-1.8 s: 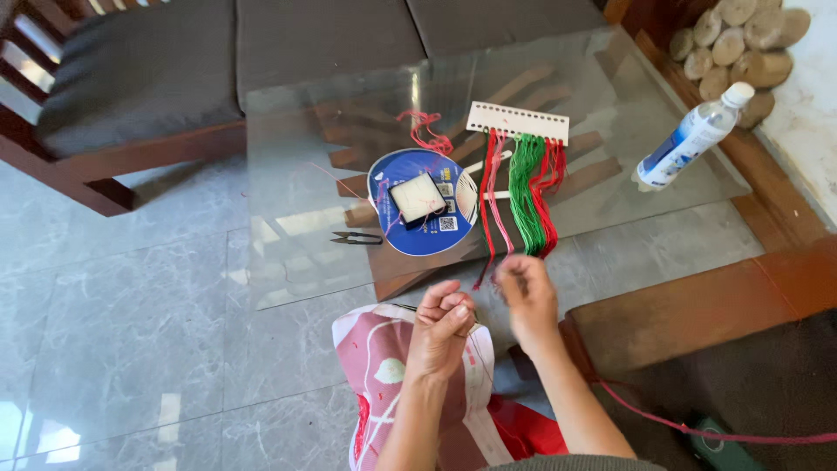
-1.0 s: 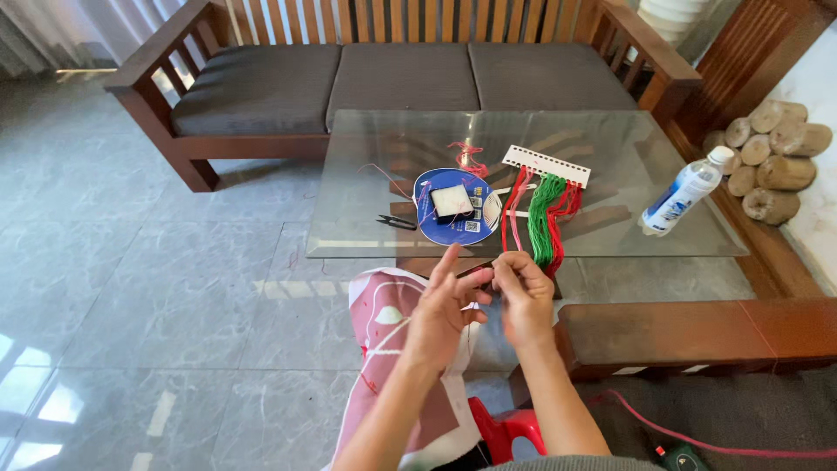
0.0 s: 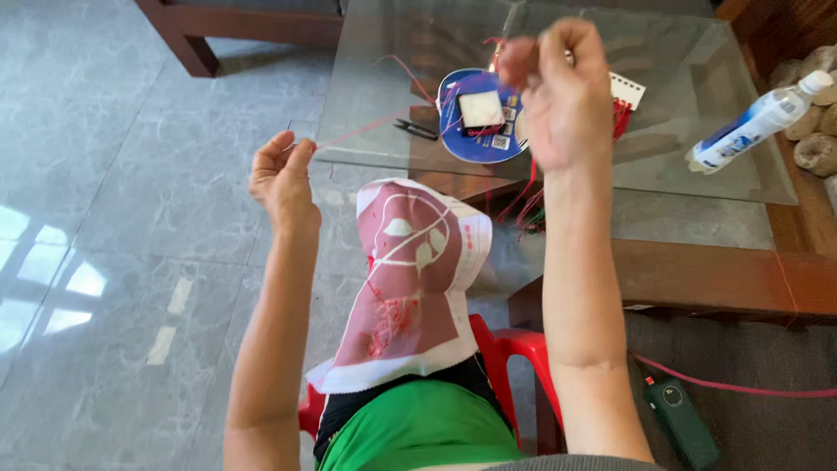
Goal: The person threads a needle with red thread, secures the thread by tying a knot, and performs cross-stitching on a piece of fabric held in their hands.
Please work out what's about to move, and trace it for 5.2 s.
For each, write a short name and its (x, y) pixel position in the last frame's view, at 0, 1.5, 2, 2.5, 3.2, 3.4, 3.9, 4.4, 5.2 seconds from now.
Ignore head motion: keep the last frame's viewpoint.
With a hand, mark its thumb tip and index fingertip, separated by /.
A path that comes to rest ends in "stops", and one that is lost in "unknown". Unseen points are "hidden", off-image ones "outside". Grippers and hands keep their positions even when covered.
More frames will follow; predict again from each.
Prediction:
needle with red thread: (530, 76) outside (673, 5) (706, 69) (382, 143) (386, 144) (390, 138) (387, 136) (483, 45)
left hand: (309, 144)/(292, 136) (221, 239)/(207, 201) (283, 204)/(267, 228) (144, 349)/(130, 327) (388, 174)/(378, 152) (388, 171)/(382, 163) (397, 157)/(389, 150) (382, 149)/(382, 149) (235, 193)/(239, 202)
right hand: (545, 42)/(547, 47) outside outside (749, 22)/(742, 32) (378, 143)/(384, 138) (379, 135)/(383, 132) (386, 128)/(391, 131) (395, 110)/(401, 115) (481, 42)/(485, 48)

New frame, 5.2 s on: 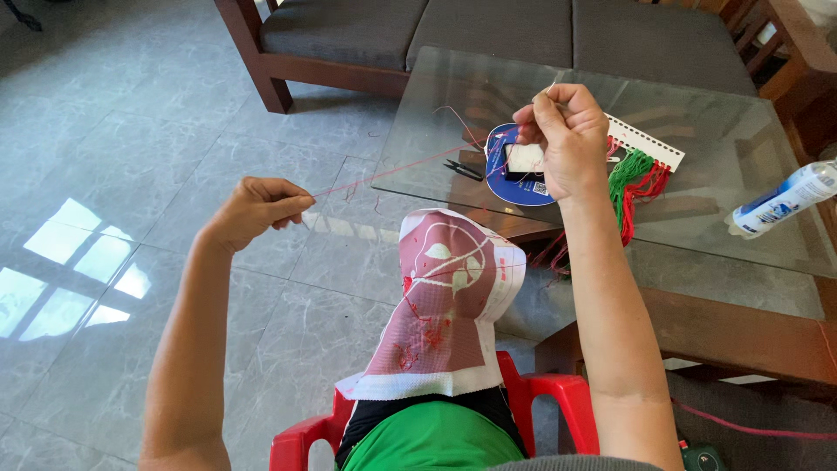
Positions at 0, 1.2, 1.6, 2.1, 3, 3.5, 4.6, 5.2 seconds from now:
needle with red thread: (539, 99) (564, 121) (690, 175) (484, 140) (451, 262) (486, 253) (536, 242) (537, 240)
left hand: (309, 202)/(310, 210) (452, 170)/(465, 190) (323, 277)/(331, 283) (498, 175)/(491, 120) (436, 264)/(438, 269) (457, 280)/(460, 279) (485, 332)/(490, 343) (476, 328)/(483, 338)
right hand: (537, 97)/(540, 102) (596, 53)/(615, 92) (724, 143)/(728, 151) (487, 128)/(491, 135) (487, 248)/(478, 231) (489, 249)/(493, 245) (542, 221)/(545, 222) (543, 220)/(548, 219)

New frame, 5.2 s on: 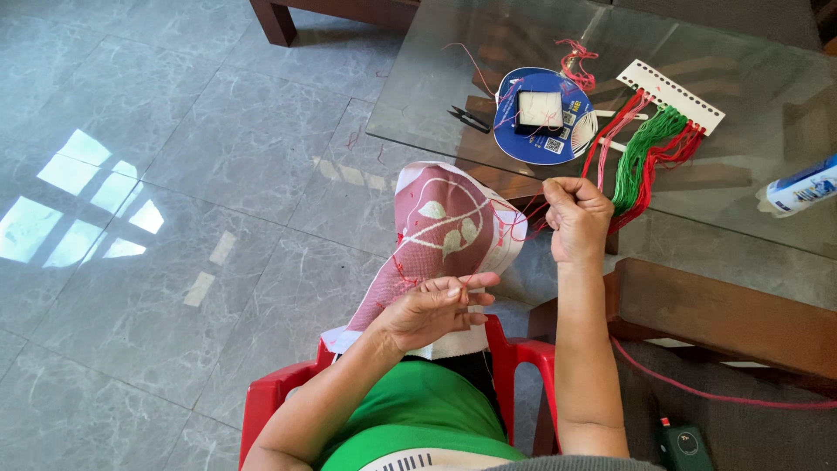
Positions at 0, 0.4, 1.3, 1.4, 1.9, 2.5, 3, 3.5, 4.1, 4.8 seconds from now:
needle with red thread: (534, 203) (508, 205) (494, 257) (476, 265) (524, 216) (524, 210) (520, 226) (517, 204) (525, 198) (554, 209)
left hand: (457, 293)/(463, 303) (394, 224)/(410, 227) (443, 246)/(445, 250) (452, 253)/(449, 256) (428, 247)/(411, 253) (436, 255)/(427, 251) (438, 253)/(430, 251) (455, 271)/(441, 275) (435, 272)/(413, 265) (329, 339)/(334, 321)
right hand: (545, 180)/(550, 180) (510, 193)/(515, 192) (497, 255)/(501, 250) (479, 271)/(483, 267) (533, 213)/(539, 213) (530, 202)/(538, 201) (523, 220)/(531, 218) (521, 195)/(528, 193) (534, 187)/(541, 185) (563, 199)/(560, 195)

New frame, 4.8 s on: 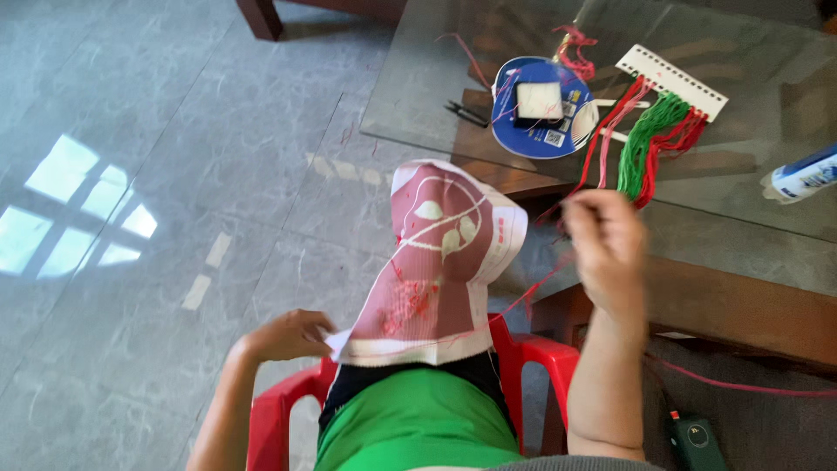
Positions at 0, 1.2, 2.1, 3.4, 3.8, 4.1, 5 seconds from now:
cross-stitch fabric with rose pattern: (434, 262) (434, 262) (434, 262) (434, 262) (426, 252) (420, 241) (165, 184)
needle with red thread: (560, 209) (494, 220) (494, 220) (494, 220) (537, 134) (537, 268) (577, 326)
black thread snips: (467, 114) (450, 119) (416, 277) (478, 128) hidden hidden (473, 134)
left hand: (330, 352)/(335, 332) (378, 275)/(377, 278) (394, 273)/(391, 267) (330, 401)/(347, 332) (351, 390)/(351, 319) (357, 358)/(353, 320) (28, 214)/(22, 228)
right hand: (572, 203)/(568, 199) (466, 133)/(463, 137) (437, 291)/(443, 277) (482, 140)/(493, 143) (545, 130)/(537, 117) (546, 289)/(522, 269) (589, 319)/(576, 305)

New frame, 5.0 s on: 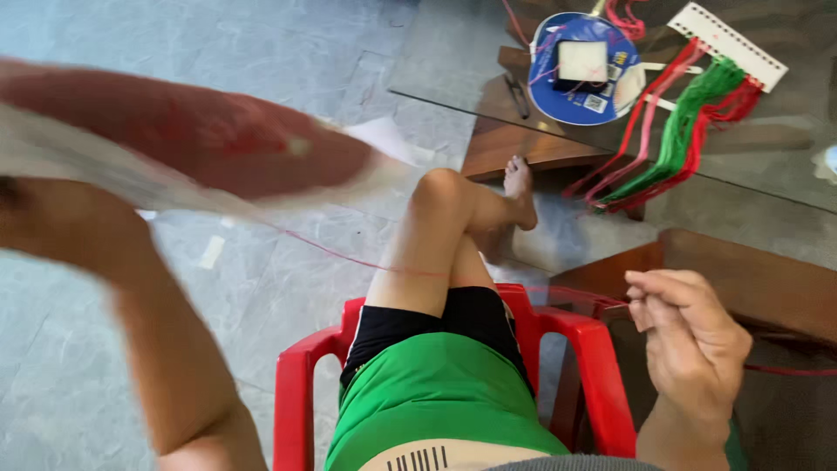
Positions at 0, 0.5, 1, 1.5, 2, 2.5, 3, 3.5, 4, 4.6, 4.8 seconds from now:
cross-stitch fabric with rose pattern: (196, 137) (392, 219) (424, 232) (442, 228) (447, 232) (434, 249) (434, 230) (434, 230) (444, 233) (469, 227) (460, 219)
needle with red thread: (623, 304) (657, 345) (547, 401) (520, 241) (511, 182) (488, 232) (453, 321) (449, 328) (479, 272) (498, 272) (487, 275)
left hand: (59, 164)/(53, 178) (484, 247)/(490, 227) (468, 294)/(524, 190) (483, 182)/(452, 187) (432, 251)/(410, 223) (401, 242)/(390, 221) (453, 331)/(446, 311) (442, 319)/(442, 327) (374, 271)/(374, 279) (382, 282)/(373, 308) (383, 294)/(378, 300)
right hand: (647, 297)/(634, 282) (698, 377)/(678, 350) (585, 410)/(539, 386) (523, 224)/(521, 219) (517, 181)/(516, 130) (491, 223)/(489, 206) (454, 299)/(449, 289) (448, 316)/(437, 312) (483, 267)/(477, 265) (501, 269)/(496, 265) (487, 276)/(483, 271)

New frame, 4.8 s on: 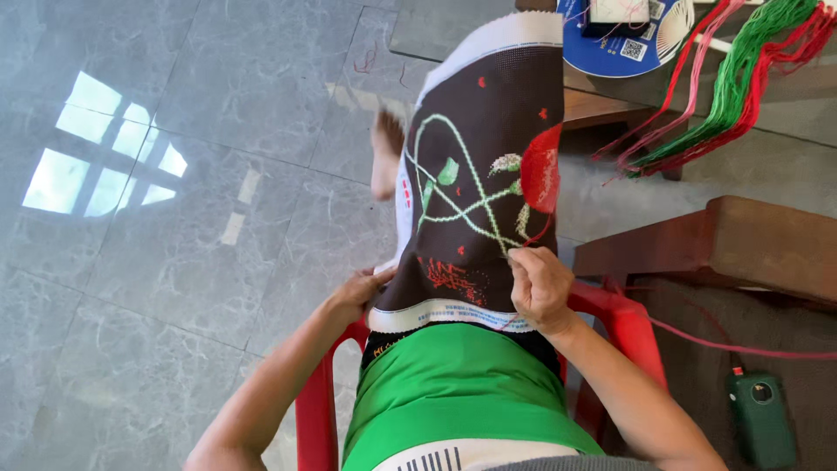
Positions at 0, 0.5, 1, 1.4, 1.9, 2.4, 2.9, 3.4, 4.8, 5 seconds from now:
cross-stitch fabric with rose pattern: (481, 190) (465, 211) (467, 193) (455, 187) (459, 174) (461, 192) (467, 203) (462, 205) (457, 196) (464, 202)
needle with red thread: (511, 250) (536, 234) (516, 218) (524, 209) (534, 227) (540, 256) (542, 260) (550, 265) hidden hidden
left hand: (402, 271)/(397, 277) (415, 275)/(417, 274) (433, 237)/(443, 238) (467, 232)/(458, 224) (467, 208)/(467, 203) (464, 225)/(463, 211) (485, 254)/(480, 232) (487, 258)/(482, 233) (489, 236)/(493, 218) (492, 252)/(485, 230)
right hand: (513, 255)/(508, 250) (549, 229)/(541, 229) (520, 220)/(514, 218) (530, 210)/(522, 210) (544, 234)/(535, 232) (542, 272)/(539, 265) (540, 265)/(536, 264) (551, 273)/(548, 269) (539, 299)/(528, 294) (537, 293)/(518, 266)

